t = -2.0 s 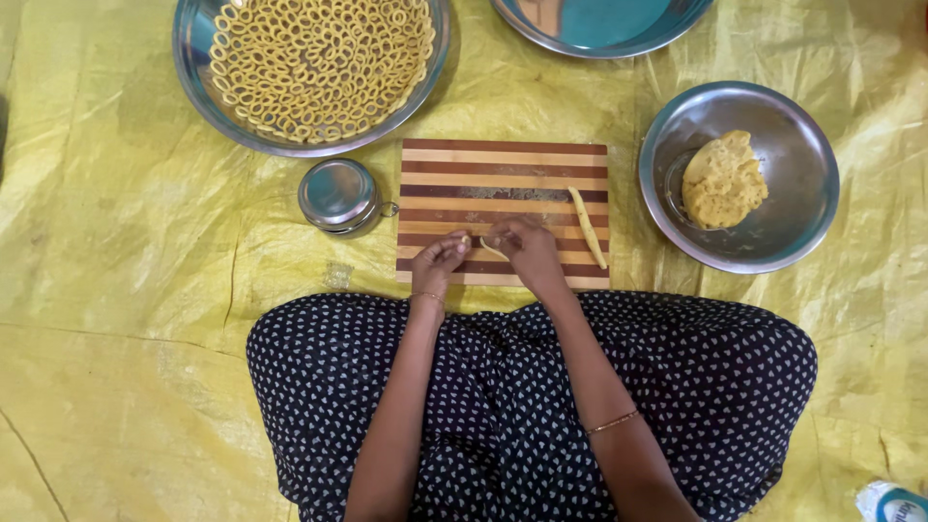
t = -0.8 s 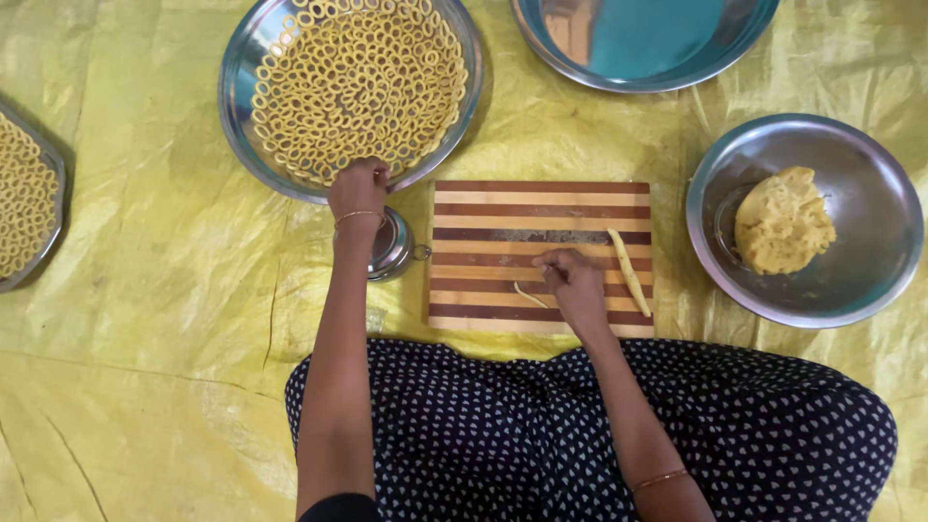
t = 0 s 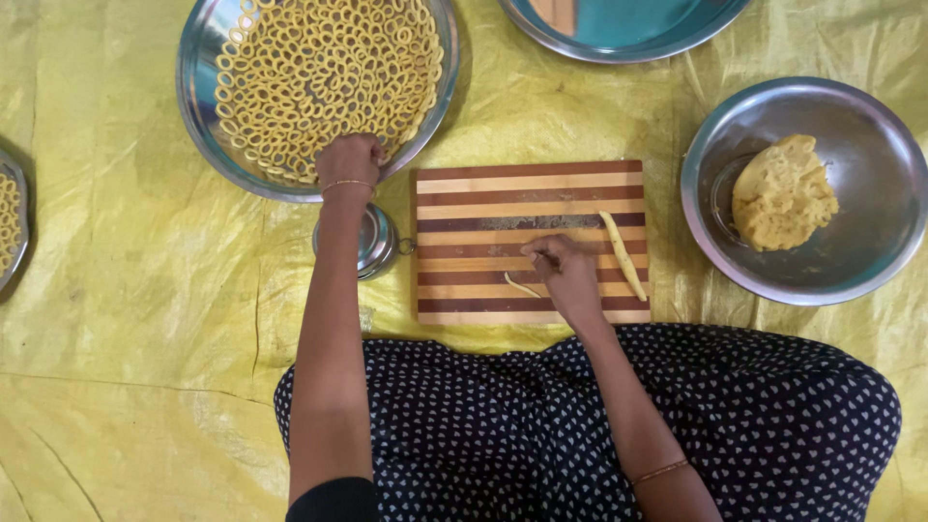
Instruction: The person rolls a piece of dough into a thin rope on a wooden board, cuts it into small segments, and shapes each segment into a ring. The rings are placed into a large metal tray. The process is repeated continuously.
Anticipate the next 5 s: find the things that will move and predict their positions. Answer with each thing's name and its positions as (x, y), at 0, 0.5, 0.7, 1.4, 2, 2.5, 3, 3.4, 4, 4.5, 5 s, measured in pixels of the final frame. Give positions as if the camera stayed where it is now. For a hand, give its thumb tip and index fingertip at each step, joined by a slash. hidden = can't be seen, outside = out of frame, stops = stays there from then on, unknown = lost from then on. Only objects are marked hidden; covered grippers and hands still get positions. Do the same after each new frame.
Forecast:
short thin dough strip: (519, 286) (519, 286) (519, 286) (518, 297) (544, 312) (541, 310) (532, 318) (528, 313) (535, 315) (534, 316) (519, 311)
left hand: (373, 156)/(380, 157) (367, 151)/(376, 151) (383, 171)/(393, 170) (492, 302)/(501, 278) (532, 332)/(535, 323) (529, 329)/(534, 321) (527, 324)/(530, 314) (525, 319)/(528, 310) (530, 328)/(534, 313) (528, 328)/(530, 319) (518, 313)/(525, 313)
right hand: (534, 256)/(527, 249) (537, 256)/(530, 248) (539, 257)/(533, 248) (537, 299)/(538, 292) (554, 321)/(552, 308) (551, 317)/(549, 304) (545, 327)/(544, 318) (540, 328)/(544, 311) (550, 321)/(554, 302) (553, 321)/(550, 307) (554, 323)/(558, 301)

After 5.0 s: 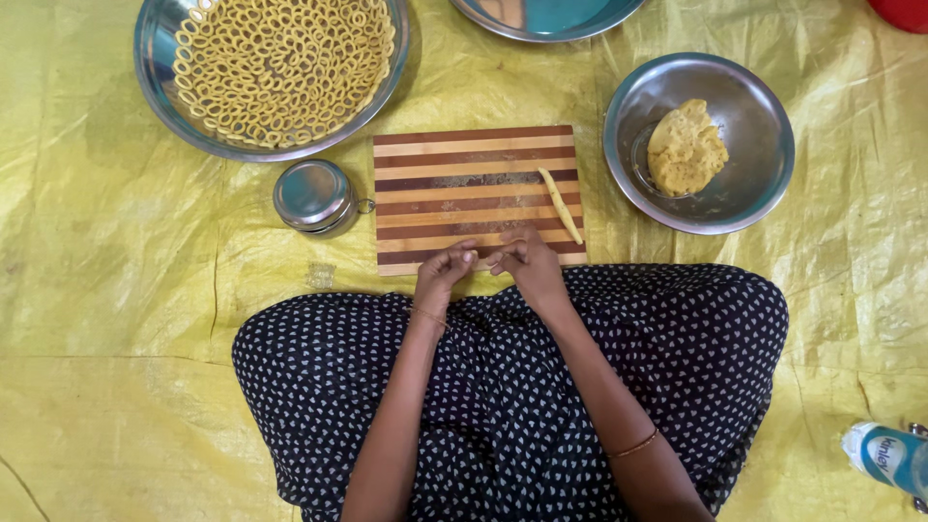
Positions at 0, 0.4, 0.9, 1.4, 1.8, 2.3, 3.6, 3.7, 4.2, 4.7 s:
short thin dough strip: (470, 255) (473, 255) (479, 256) (483, 261) (483, 261) (489, 262) (471, 261) (471, 263) (468, 259) (461, 259)
right hand: (501, 258)/(503, 239) (500, 257)/(502, 239) (494, 256)/(486, 240) (484, 262)/(483, 251) (486, 262)/(486, 252) (487, 266)/(483, 258) (490, 250)/(496, 240) stops

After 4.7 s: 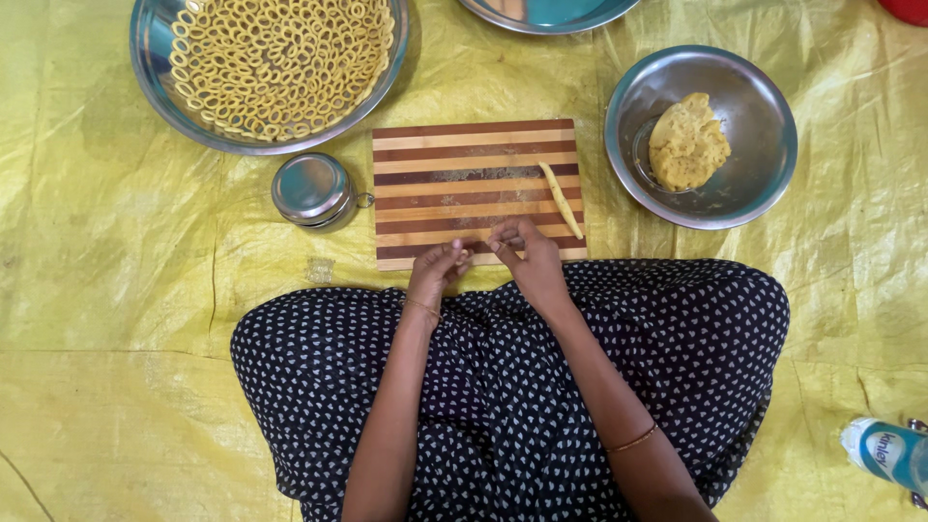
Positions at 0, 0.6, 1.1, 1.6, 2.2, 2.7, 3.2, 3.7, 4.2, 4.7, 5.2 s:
short thin dough strip: (464, 252) (460, 247) (459, 244) (459, 241) (456, 246) (308, 146) hidden hidden hidden hidden hidden
thick dough rope: (561, 200) (561, 200) (561, 200) (561, 200) (561, 200) (561, 200) (561, 200) (561, 200) (561, 200) (549, 205) (475, 235)
left hand: (460, 239)/(469, 254) (458, 240)/(468, 246) (456, 240)/(464, 244) (459, 246)/(463, 244) (453, 241)/(461, 242) (317, 146)/(313, 147) (321, 130)/(319, 133) (318, 134)/(315, 134) (313, 126)/(312, 128) (419, 238)/(422, 240) (423, 246)/(423, 242)
right hand: (491, 244)/(497, 235) (490, 244)/(497, 236) (490, 245)/(494, 237) (488, 246)/(494, 237) (488, 247)/(494, 239) (486, 245)/(491, 240) (488, 241)/(491, 234) (489, 245)/(492, 238) (488, 246)/(492, 238) (548, 237)/(566, 210) (507, 242)/(496, 223)

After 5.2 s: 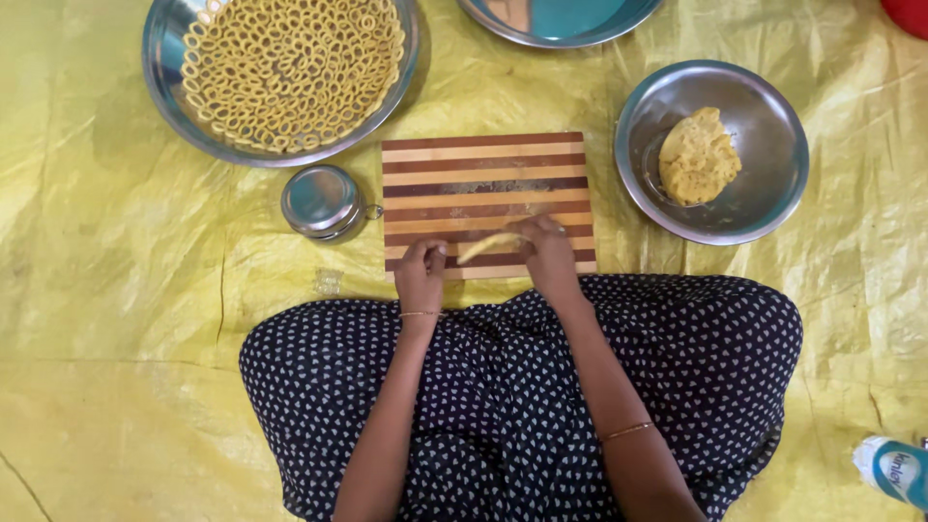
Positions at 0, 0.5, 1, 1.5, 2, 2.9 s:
thick dough rope: (493, 241) (507, 258) (490, 213) (494, 248) (483, 213) (481, 240)
left hand: (441, 251)/(442, 247) (493, 264)/(486, 242) (526, 169)/(488, 134) (531, 251)/(491, 212) (511, 157)/(467, 130) (512, 211)/(470, 176)
right hand: (526, 247)/(515, 227) (522, 229)/(521, 210) (545, 214)/(546, 196) (542, 229)/(555, 206) (542, 224)/(558, 219) (538, 226)/(558, 220)

